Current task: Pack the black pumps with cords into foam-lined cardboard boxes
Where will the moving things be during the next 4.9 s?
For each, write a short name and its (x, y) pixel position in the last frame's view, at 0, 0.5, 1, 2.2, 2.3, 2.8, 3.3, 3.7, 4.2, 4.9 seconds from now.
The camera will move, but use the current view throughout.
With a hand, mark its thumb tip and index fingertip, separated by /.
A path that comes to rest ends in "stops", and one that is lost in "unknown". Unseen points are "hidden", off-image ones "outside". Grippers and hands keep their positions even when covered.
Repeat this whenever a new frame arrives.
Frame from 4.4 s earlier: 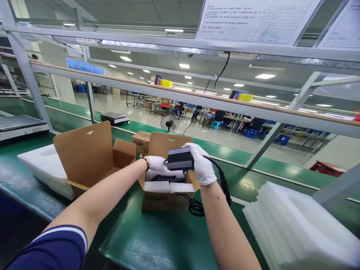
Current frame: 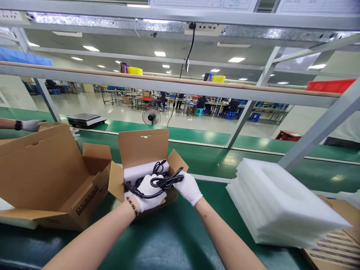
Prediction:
black power adapter with cord: (156, 181) (154, 188) (150, 186) (149, 182) (148, 181) (147, 180) (148, 184) (153, 183) stops
right hand: (175, 181)/(176, 181) (177, 188)/(176, 184) (171, 185)/(168, 172) (168, 205)/(169, 201) (168, 208)/(168, 201) (176, 206)/(166, 203) (167, 217)/(164, 203) (169, 184)/(169, 173) (161, 183)/(158, 183) (167, 186)/(160, 173)

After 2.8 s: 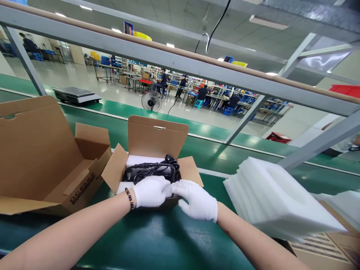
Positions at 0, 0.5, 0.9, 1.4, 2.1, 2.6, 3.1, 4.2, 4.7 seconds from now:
black power adapter with cord: (152, 172) (152, 175) (158, 175) (157, 176) (159, 175) (154, 177) (157, 180) (160, 174) (162, 176)
left hand: (167, 190)/(166, 191) (163, 195)/(166, 196) (151, 183)/(153, 178) (149, 181)/(152, 179) (143, 170)/(146, 167) (138, 178)/(145, 169) (144, 184)/(154, 173) (150, 171)/(155, 168) (151, 177)/(160, 165)
right hand: (183, 201)/(173, 197) (172, 211)/(168, 196) (176, 178)/(176, 165) (168, 176)/(163, 175) (176, 181)/(167, 166) (161, 188)/(161, 181) (163, 177)/(162, 173) (169, 179)/(168, 176) (167, 173)/(162, 171)

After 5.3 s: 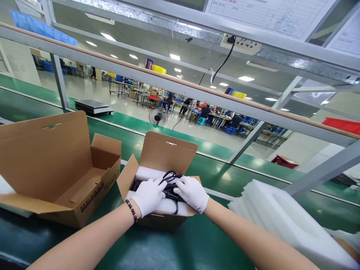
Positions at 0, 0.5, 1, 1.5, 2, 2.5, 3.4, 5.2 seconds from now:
left hand: (163, 193)/(168, 184) (164, 206)/(170, 207) unknown
right hand: (176, 188)/(175, 183) (175, 201)/(176, 187) (175, 199)/(174, 185) (177, 196)/(179, 191) (178, 195)/(178, 190) (179, 194)/(179, 192) (175, 196)/(170, 190) (179, 179)/(183, 164)

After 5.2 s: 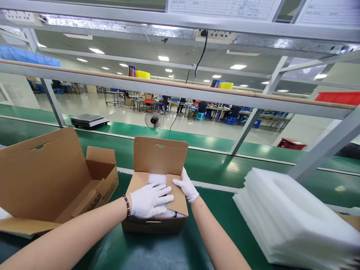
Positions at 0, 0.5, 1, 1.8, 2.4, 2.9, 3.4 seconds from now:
foam-lined cardboard box: (157, 197) (154, 202) (153, 200) (156, 201) (155, 201) (157, 202) (177, 170)
left hand: (165, 211)/(173, 199) (154, 204)/(159, 193) (130, 201)/(123, 183) (148, 201)/(142, 206) (154, 192)/(152, 172) (152, 182)/(150, 169) (163, 212)/(162, 198)
right hand: (174, 180)/(177, 164) (187, 213)/(184, 200) (179, 209)/(177, 198) (169, 220)/(161, 214) (157, 221)/(154, 212) (153, 213)/(151, 198) (169, 179)/(169, 165)

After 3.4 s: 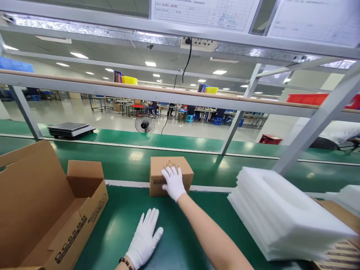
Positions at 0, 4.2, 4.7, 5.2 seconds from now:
foam-lined cardboard box: (170, 176) (58, 170) stops
empty folding cardboard box: (340, 244) outside hidden hidden
right hand: (163, 186)/(162, 172) (227, 204)/(233, 170) (227, 204)/(232, 163) outside/(185, 213)

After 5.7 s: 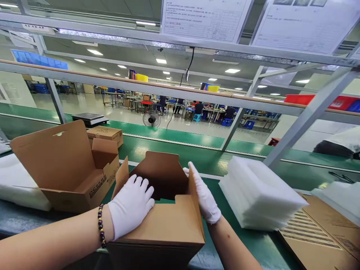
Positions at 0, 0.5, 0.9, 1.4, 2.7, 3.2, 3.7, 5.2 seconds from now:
empty folding cardboard box: (160, 214) (154, 207) (154, 204) (151, 220) (156, 221) (162, 210) (168, 201) (164, 188)
right hand: (194, 178)/(189, 165) (177, 188)/(182, 165) (173, 195)/(167, 187) (164, 201)/(164, 179) (210, 205)/(203, 201) unknown

